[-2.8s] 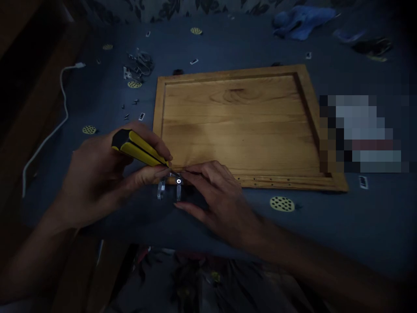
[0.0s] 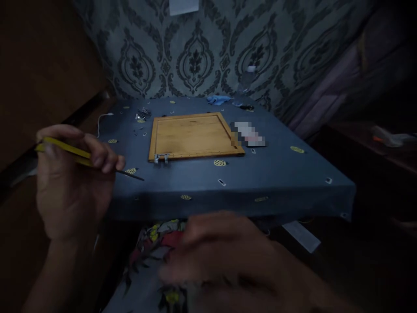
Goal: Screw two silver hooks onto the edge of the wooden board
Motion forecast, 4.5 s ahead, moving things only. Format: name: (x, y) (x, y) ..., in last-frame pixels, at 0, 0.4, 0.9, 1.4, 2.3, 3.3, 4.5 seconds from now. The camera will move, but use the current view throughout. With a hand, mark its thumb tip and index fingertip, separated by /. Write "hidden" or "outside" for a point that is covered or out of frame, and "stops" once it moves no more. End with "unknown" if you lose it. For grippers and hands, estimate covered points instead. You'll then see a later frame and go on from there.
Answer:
yellow and black screwdriver: (83, 157) (140, 114) (154, 112) (155, 114) (158, 118) (161, 114) (146, 125)
left hand: (59, 125)/(76, 137) (145, 101)/(139, 110) (163, 110)/(158, 114) unknown
right hand: (196, 296)/(173, 263) (172, 165)/(171, 152) (168, 162)/(168, 155) (168, 160)/(169, 155) (167, 164)/(168, 152) (162, 167)/(167, 158) (163, 166)/(167, 156)

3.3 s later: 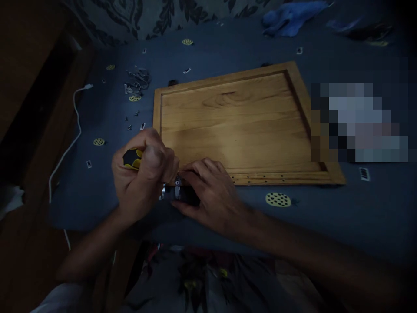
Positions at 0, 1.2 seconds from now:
yellow and black screwdriver: (137, 161) (111, 178)

